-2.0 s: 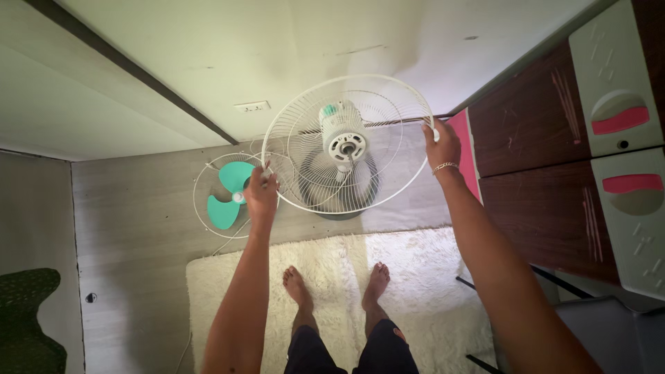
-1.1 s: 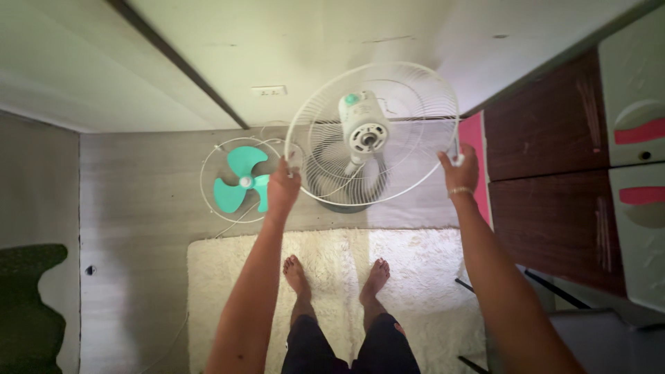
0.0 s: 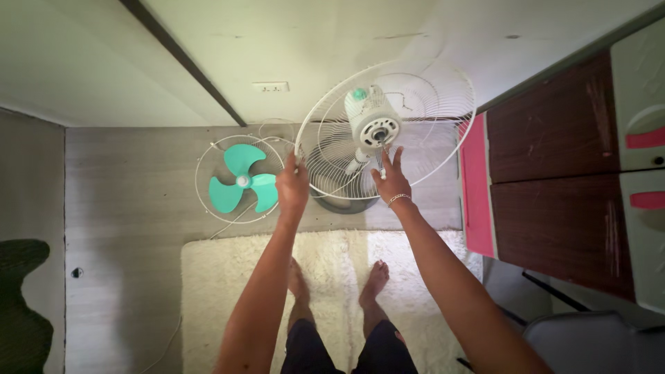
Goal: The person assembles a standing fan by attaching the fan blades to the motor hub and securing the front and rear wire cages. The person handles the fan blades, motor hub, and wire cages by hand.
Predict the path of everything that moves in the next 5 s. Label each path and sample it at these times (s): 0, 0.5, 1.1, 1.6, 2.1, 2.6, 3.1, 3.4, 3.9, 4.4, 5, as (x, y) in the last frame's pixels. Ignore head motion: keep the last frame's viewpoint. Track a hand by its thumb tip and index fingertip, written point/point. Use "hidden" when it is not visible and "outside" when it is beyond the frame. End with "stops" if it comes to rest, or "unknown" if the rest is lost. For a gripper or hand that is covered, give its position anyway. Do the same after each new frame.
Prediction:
white rear wire cage: (384, 129) (384, 130) (386, 128) (387, 114) (389, 98) (385, 89) (383, 91) (384, 102) stops
white plastic locking nut: (382, 173) (398, 155) hidden hidden (399, 132) (398, 123) (394, 124) hidden hidden hidden hidden
standing fan body with white motor: (373, 117) (373, 117) (373, 117) (373, 117) (373, 117) (383, 85) (377, 85) (382, 94) stops
left hand: (301, 164)/(293, 149) (306, 165)/(299, 151) (308, 159)/(301, 145) (301, 153)/(297, 143) (329, 78)/(359, 92) (349, 86)/(371, 95) (348, 82)/(360, 83) (328, 33)/(351, 33) (344, 77)/(374, 34) (335, 62)/(367, 28) (336, 55)/(361, 28)
right hand: (373, 172)/(384, 149) (395, 161)/(393, 125) (372, 153)/(389, 118) (370, 141)/(395, 111) (374, 131)/(401, 96) (376, 120)/(399, 87) (371, 124)/(400, 88) (371, 133)/(403, 96) (371, 131)/(406, 101) (372, 128)/(402, 98) (370, 127)/(399, 95)

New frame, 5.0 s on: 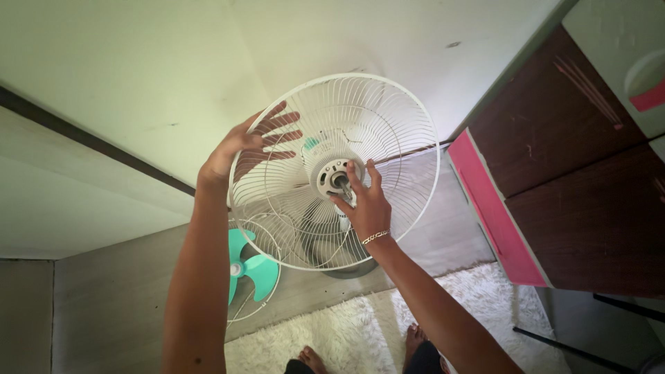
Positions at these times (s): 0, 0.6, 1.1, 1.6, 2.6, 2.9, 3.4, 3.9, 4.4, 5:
white rear wire cage: (335, 172) (335, 163) (335, 155) (335, 155) (332, 191) stops
white plastic locking nut: hidden (359, 195) (358, 191) (358, 188) (378, 219) (371, 250) (348, 220) (341, 214) (339, 200) (337, 200)
standing fan body with white motor: (330, 163) (330, 163) (328, 154) (328, 154) (326, 178) stops
left hand: (259, 139)/(284, 107) (254, 148)/(267, 129) (305, 162)/(296, 140) (309, 162)/(298, 138) (252, 175)/(259, 169) (253, 187)/(249, 177) (251, 188)/(258, 178) stops
right hand: (331, 198)/(350, 158) (335, 197)/(351, 158) (335, 192)/(351, 151) (335, 193)/(351, 148) (374, 236)/(381, 200) (357, 268)/(382, 226) (335, 231)/(354, 202) (333, 225)/(355, 198) (326, 207)/(345, 187) (321, 208)/(353, 187)

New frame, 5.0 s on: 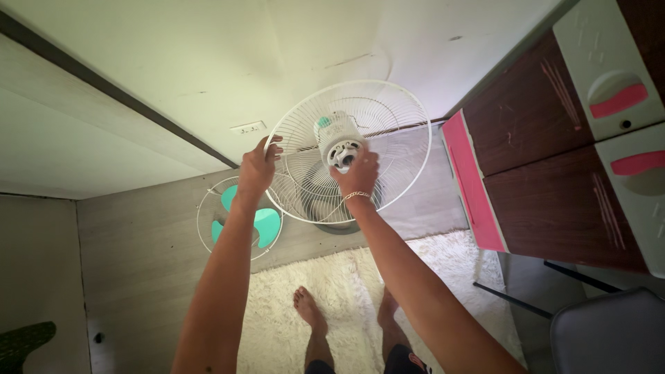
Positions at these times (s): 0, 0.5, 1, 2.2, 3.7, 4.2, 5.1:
right hand: (333, 166)/(362, 150) (358, 146)/(343, 156) (354, 145)/(343, 160) (337, 168)/(345, 148) (337, 161)/(354, 147) (349, 146)/(348, 158) (341, 154)/(360, 153)

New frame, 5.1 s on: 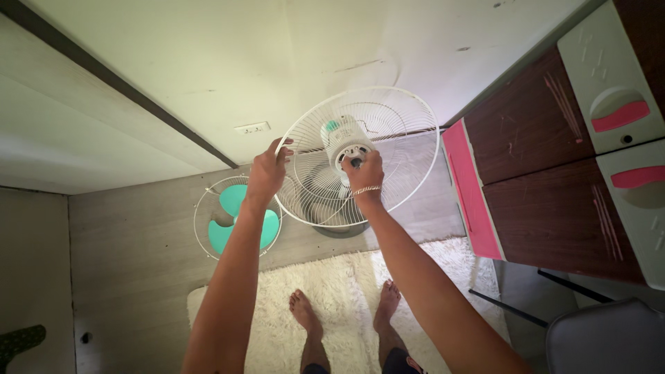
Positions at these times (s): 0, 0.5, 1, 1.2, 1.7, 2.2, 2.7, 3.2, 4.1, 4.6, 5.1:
white rear wire cage: (357, 157) (356, 157) (356, 160) (354, 162) (364, 197) stops
teal three-blade propeller: (240, 219) (240, 219) (240, 219) (240, 219) (240, 219) (240, 219) (240, 219) (240, 219) (171, 250) (191, 258) (224, 278)
white plastic locking nut: (355, 162) (355, 161) (356, 161) (355, 163) (358, 194) stops
small white blade cap: hidden hidden hidden (222, 257) (222, 257) (222, 257) (222, 257) (222, 257) (255, 238) (280, 248) (334, 264)
left hand: (284, 150)/(289, 140) (283, 150)/(288, 141) (284, 150)/(289, 140) (285, 158)/(277, 142) (259, 323)/(248, 314) (245, 366)/(235, 359) (216, 324)/(212, 316) (217, 297)/(213, 292) (206, 285)/(201, 283) (188, 291)/(184, 280) (176, 311)/(183, 284)
right hand: (345, 158)/(364, 158) (346, 157)/(365, 153) (349, 156)/(366, 159) (351, 160)/(365, 164) (410, 168)/(428, 157) (409, 216)/(432, 199) (270, 286)/(268, 272) (248, 253)/(244, 245) (270, 233)/(267, 226) (276, 250)/(285, 242) (322, 258)/(326, 248)

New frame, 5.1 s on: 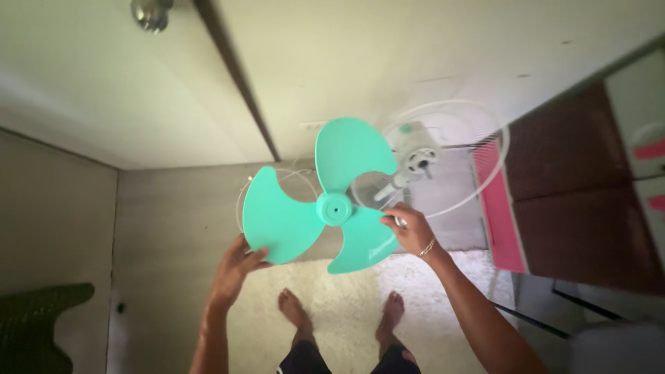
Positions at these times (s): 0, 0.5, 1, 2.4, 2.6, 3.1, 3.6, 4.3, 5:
white rear wire cage: (436, 159) (436, 159) (436, 159) (436, 159) (436, 159) (436, 159) (426, 170) (432, 168) (435, 165)
teal three-blade propeller: (335, 208) (416, 194) (451, 196) (515, 222) (497, 231) (440, 215) (443, 207) (437, 201) (440, 201)
small white blade cap: (400, 221) (507, 212) (538, 224) hidden (524, 252) (486, 236) (454, 224) (451, 213) (451, 211)
standing fan body with white motor: (414, 149) (414, 149) (414, 149) (414, 149) (414, 149) (414, 149) (404, 162) stops
left hand: (264, 250)/(264, 231) (343, 207)/(334, 201) (366, 223)/(359, 223) (463, 303)/(468, 297) (454, 298)/(462, 298) (417, 278)/(418, 255) (363, 171)/(360, 145) (365, 171)/(369, 152) (370, 180)/(376, 152)
right hand: (382, 220)/(385, 213) (474, 204)/(479, 198) (493, 215)/(510, 187) (516, 246)/(517, 204) (478, 257)/(501, 213) (448, 232)/(455, 216) (430, 220)/(462, 202) (428, 213)/(454, 191) (430, 210)/(457, 192)

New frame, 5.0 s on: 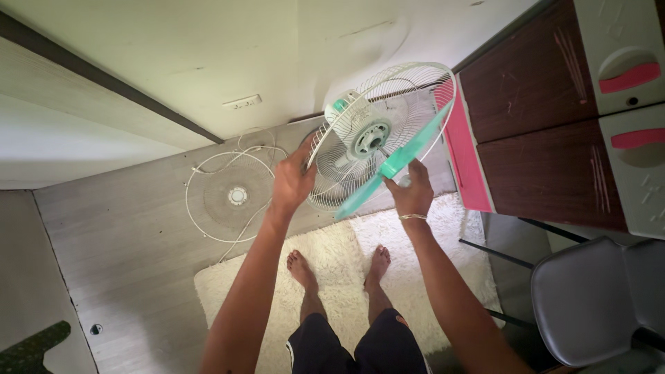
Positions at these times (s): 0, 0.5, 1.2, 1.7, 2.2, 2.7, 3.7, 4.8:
white rear wire cage: (380, 137) (383, 136) (378, 136) (394, 134) (422, 129) (451, 150) (459, 153) (466, 158)
teal three-blade propeller: (394, 164) (382, 154) (380, 146) (399, 144) (442, 137) (467, 146) (474, 145) (481, 163)
small white blade cap: (403, 181) hidden hidden hidden (451, 165) hidden hidden hidden
standing fan body with white motor: (357, 124) (354, 123) (344, 119) (358, 119) (375, 121) (387, 135) (392, 144) (404, 145)
left hand: (312, 163)/(313, 130) (315, 174)/(314, 138) (310, 172)/(311, 135) (343, 185)/(330, 132) (364, 214)/(353, 147) (387, 243)/(379, 176) (413, 257)/(393, 189) (410, 259)/(396, 191)
right hand: (384, 177)/(409, 156) (373, 171)/(395, 140) (375, 145)/(380, 149) (400, 138)/(403, 143) (440, 145)/(435, 151) (448, 157)/(445, 159) (475, 158)/(468, 164) (496, 161)/(485, 171)

